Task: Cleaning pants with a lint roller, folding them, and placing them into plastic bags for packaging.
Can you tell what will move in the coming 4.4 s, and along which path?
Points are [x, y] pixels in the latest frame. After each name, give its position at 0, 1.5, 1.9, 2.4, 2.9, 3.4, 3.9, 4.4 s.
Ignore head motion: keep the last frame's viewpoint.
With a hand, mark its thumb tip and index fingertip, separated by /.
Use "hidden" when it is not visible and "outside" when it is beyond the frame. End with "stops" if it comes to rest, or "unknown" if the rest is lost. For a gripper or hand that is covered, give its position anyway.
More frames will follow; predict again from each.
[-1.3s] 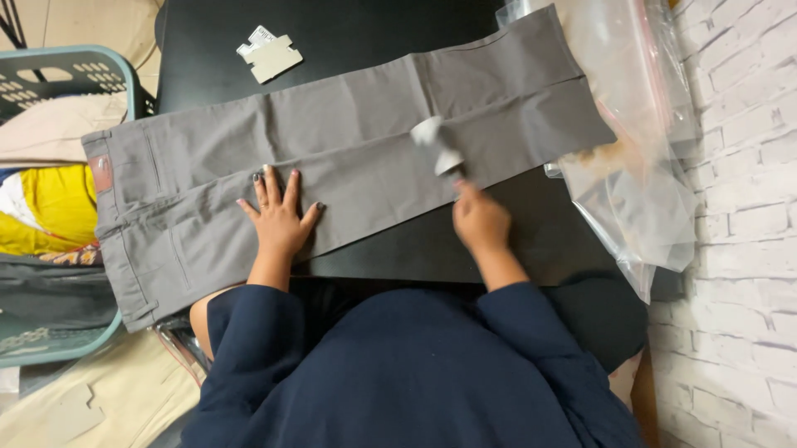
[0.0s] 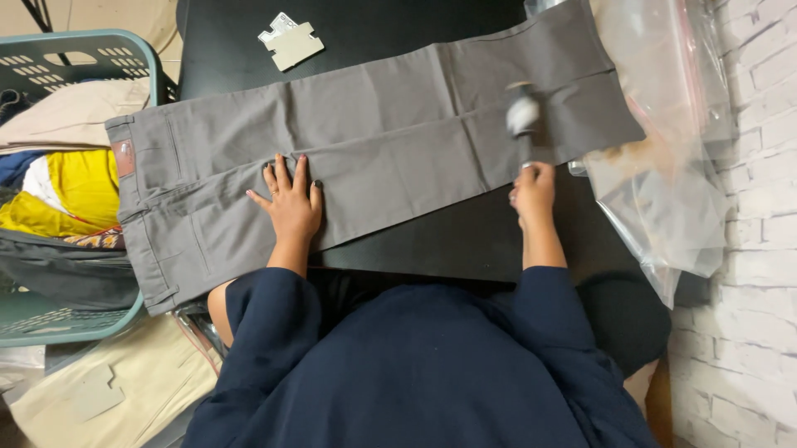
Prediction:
lint roller: [524, 124] [408, 247] [496, 179] [548, 154] [562, 154] [525, 153] [506, 165] [463, 186]
right hand: [522, 168]/[523, 166] [469, 260]/[458, 247] [522, 231]/[514, 224] [543, 213]/[534, 210] [554, 206]/[546, 202] [555, 203]/[544, 199] [547, 205]/[539, 204] [521, 219]/[513, 214]

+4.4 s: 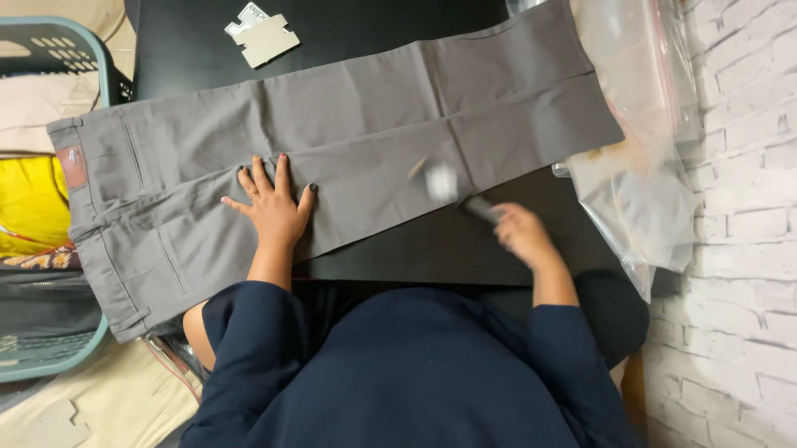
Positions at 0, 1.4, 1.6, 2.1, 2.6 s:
gray pants: [334, 147] [334, 147] [347, 148] [352, 151] [357, 167]
lint roller: [448, 187] [606, 54] [606, 54] [606, 54] hidden
left hand: [309, 190]/[283, 159] [233, 121]/[200, 84] [230, 120]/[199, 91] [181, 135]/[170, 127] [202, 254]/[196, 244]
right hand: [506, 219]/[497, 213] [563, 70]/[588, 49] [550, 61]/[577, 50] [560, 56]/[569, 49] [640, 48]/[617, 48]

